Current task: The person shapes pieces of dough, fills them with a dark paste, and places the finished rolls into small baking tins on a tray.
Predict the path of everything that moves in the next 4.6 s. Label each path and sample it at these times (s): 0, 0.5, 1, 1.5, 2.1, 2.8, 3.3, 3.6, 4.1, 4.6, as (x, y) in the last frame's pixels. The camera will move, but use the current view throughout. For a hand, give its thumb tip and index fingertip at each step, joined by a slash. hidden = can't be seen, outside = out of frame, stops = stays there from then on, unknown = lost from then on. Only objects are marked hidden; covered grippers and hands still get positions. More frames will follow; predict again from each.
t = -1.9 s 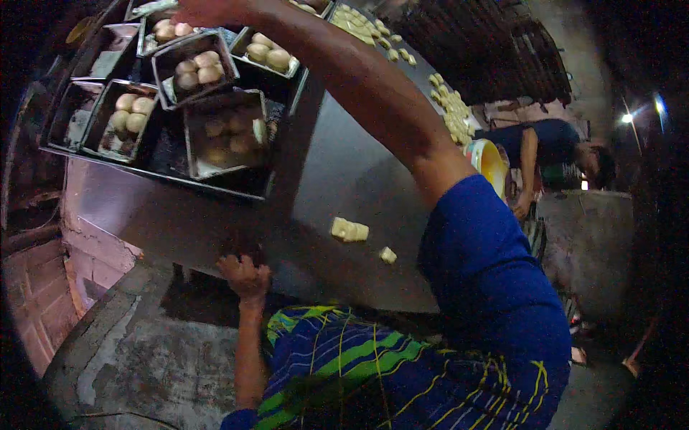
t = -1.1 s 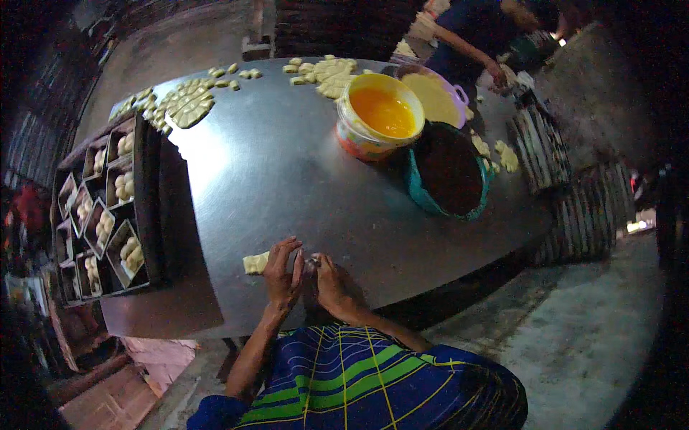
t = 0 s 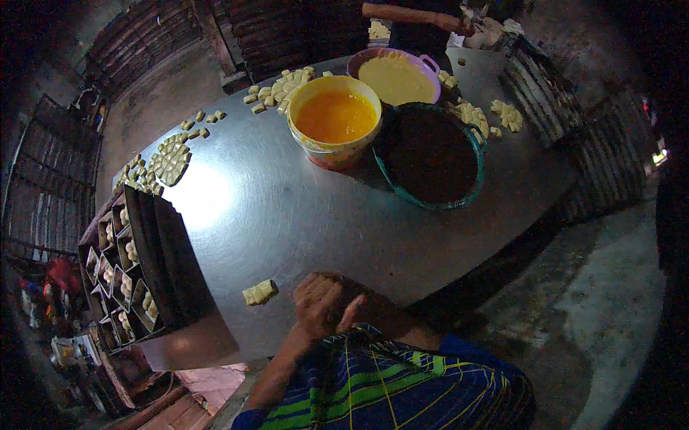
pale dough piece: hidden (335, 129) (341, 143) (313, 138) (322, 260) (329, 295) (310, 287) (309, 282) (310, 273) hidden
left hand: (360, 298)/(346, 281) (304, 268)/(307, 265) (269, 288)/(274, 287) (279, 272)/(290, 268) (297, 275)/(313, 268) (316, 301)/(317, 292) (291, 292)/(302, 284) (299, 296)/(299, 279) (298, 284)/(303, 274) (311, 302)/(310, 296)
right hand: (331, 302)/(319, 305) (335, 134)/(324, 125) (344, 145)/(331, 151) (314, 135)/(300, 131) (331, 265)/(322, 236) (331, 293)/(323, 285) (311, 307)/(299, 293) (309, 292)/(307, 277) (319, 297)/(307, 290) (314, 297)/(312, 292)

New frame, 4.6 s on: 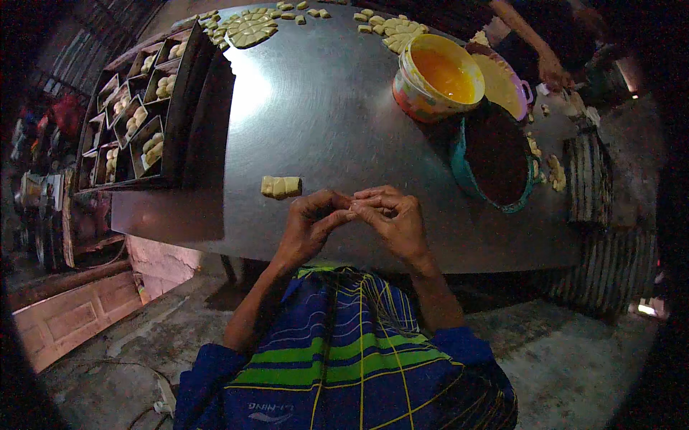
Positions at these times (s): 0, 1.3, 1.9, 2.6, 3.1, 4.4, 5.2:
pale dough piece: (293, 186) (289, 184) (334, 221) (354, 216) hidden (446, 230) (500, 184)
pale dough piece: (267, 186) (272, 188) (282, 190) (270, 186) stops
left hand: (351, 214)/(351, 207) (275, 197)/(275, 176) (282, 199)/(285, 183) (352, 195)/(355, 172) (445, 222)/(449, 196) (451, 200)/(456, 200) (430, 221)/(429, 220)
right hand: (357, 209)/(355, 205) (306, 194)/(299, 177) (343, 224)/(339, 216) (344, 223)/(350, 207) (426, 231)/(418, 219) (437, 242)/(433, 223) (501, 197)/(489, 180)

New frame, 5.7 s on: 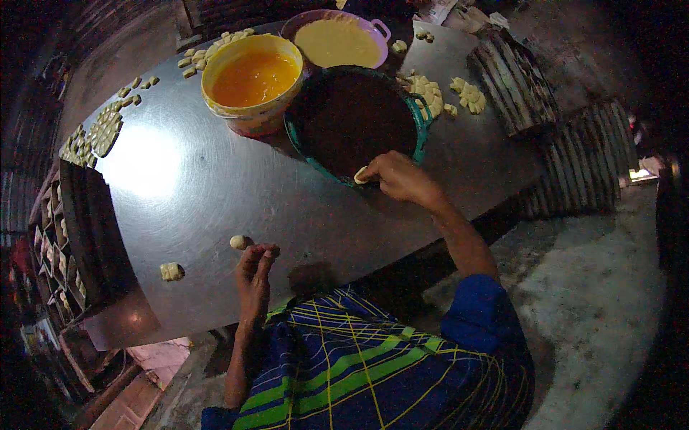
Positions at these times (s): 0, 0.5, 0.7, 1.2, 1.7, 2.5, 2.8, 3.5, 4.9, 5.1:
pale dough piece: (361, 175) (306, 229) (274, 246) (221, 255) (229, 286) (213, 275) (215, 268) (224, 276) (239, 253) (239, 252)
left hand: (267, 253)/(273, 250) (281, 241)/(306, 237) (258, 251)/(280, 246) (221, 255)/(223, 247) (223, 272)/(233, 270) (224, 281)/(223, 263) (224, 271)/(222, 253) (229, 279)/(233, 269) (164, 283)/(157, 271) (175, 276)/(169, 260)
right hand: (383, 177)/(361, 175) (320, 235)/(307, 202) (295, 252)/(284, 214) (260, 267)/(236, 260) (261, 277)/(250, 269) (226, 274)/(229, 257) (241, 269)/(236, 261) (236, 276)/(235, 257) (251, 257)/(243, 249) (193, 276)/(179, 264)

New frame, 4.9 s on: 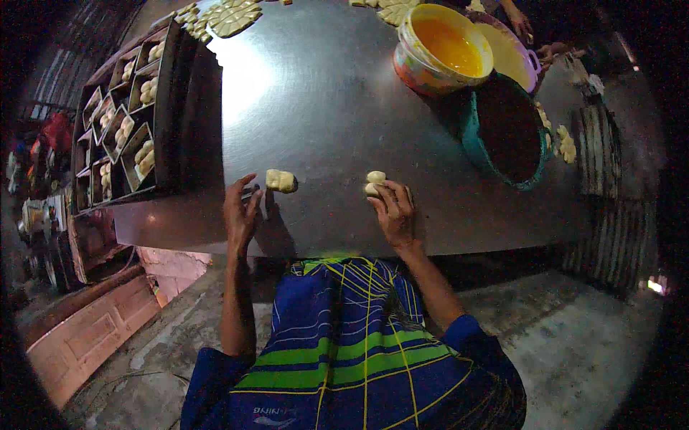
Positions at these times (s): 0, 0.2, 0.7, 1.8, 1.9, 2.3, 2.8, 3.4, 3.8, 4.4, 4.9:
pale dough piece: (286, 182) (284, 181) (327, 208) (344, 219) (342, 216) (364, 207) (405, 220) (438, 240) (454, 250) (485, 60) (477, 62)
pale dough piece: (272, 180) (273, 180) (286, 185) stops
left hand: (259, 191)/(255, 176) (269, 188)/(270, 169) (281, 190)/(284, 179) (327, 214)/(332, 218) (333, 215)/(343, 220) (355, 207)/(350, 188) (390, 209)/(384, 184) (463, 227)/(466, 208) (470, 255)/(468, 226) (327, 187)/(330, 187) (319, 195)/(320, 195)
right hand: (373, 198)/(372, 187) (299, 195)/(292, 177) (339, 214)/(339, 207) (348, 222)/(346, 211) (349, 221)/(345, 208) (366, 214)/(371, 197) (392, 219)/(403, 202) (447, 219)/(436, 211) (433, 252)/(424, 236) (476, 54)/(467, 44) (477, 63)/(462, 55)

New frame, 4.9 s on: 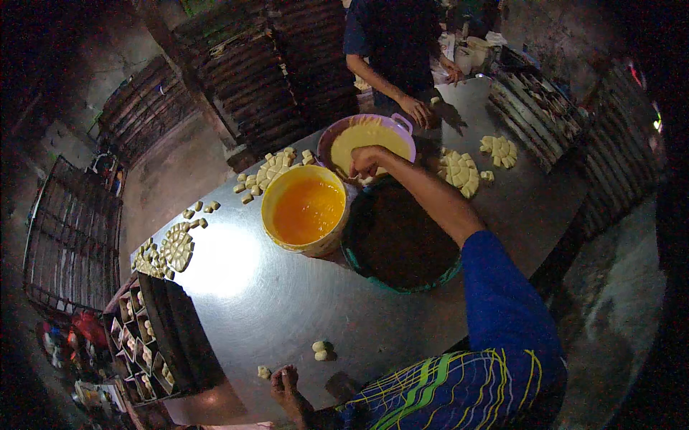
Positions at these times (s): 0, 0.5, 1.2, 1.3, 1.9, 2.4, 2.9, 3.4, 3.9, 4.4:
pale dough piece: (361, 177) (347, 170) (328, 364) (328, 372) (306, 378) (310, 382) (300, 388) (292, 374) (294, 372) (314, 387)
left hand: (284, 373)/(287, 372) (296, 364)/(300, 360) (310, 371)/(321, 366) (309, 377)/(319, 374) (290, 380)/(297, 376) (304, 385)/(304, 379) (288, 380)/(299, 376) (283, 382)/(283, 370) (282, 374)/(289, 366) (307, 393)/(309, 386)
right hand: (364, 175)/(350, 177) (356, 171)/(342, 159) (327, 372)/(322, 342) (327, 376)/(323, 349) (316, 384)/(303, 379) (313, 387)/(300, 379) (301, 389)/(284, 384) (290, 382)/(287, 370) (300, 389)/(286, 383) (312, 387)/(310, 379)

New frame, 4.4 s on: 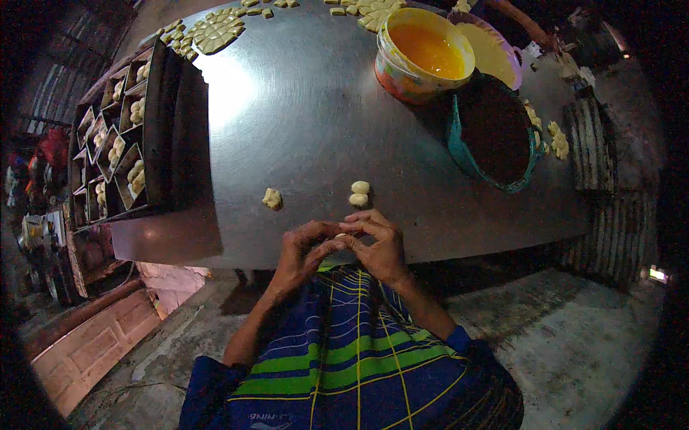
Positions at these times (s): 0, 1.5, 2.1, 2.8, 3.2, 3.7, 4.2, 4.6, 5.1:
pale dough piece: (341, 236) (378, 191) (378, 191) (378, 191) (378, 191) (378, 191) (378, 191) (378, 191) hidden
pale dough piece: (271, 198) (285, 197) (320, 211) (366, 205) (396, 202) (418, 65) (408, 69) (408, 62) (387, 144)
left hand: (336, 241)/(339, 233) (277, 199)/(282, 191) (303, 192)/(321, 183) (388, 216)/(384, 195) (418, 194)/(416, 170) (316, 187)/(321, 187) (284, 195)/(290, 194) (290, 190)/(295, 189) (364, 168)/(382, 157)
right hand: (344, 235)/(346, 224) (310, 208)/(311, 196) (328, 221)/(325, 200) (366, 225)/(353, 204) (390, 219)/(392, 199) (419, 61)/(405, 57) (408, 67)/(396, 64) (411, 61)/(398, 58) (402, 154)/(389, 112)

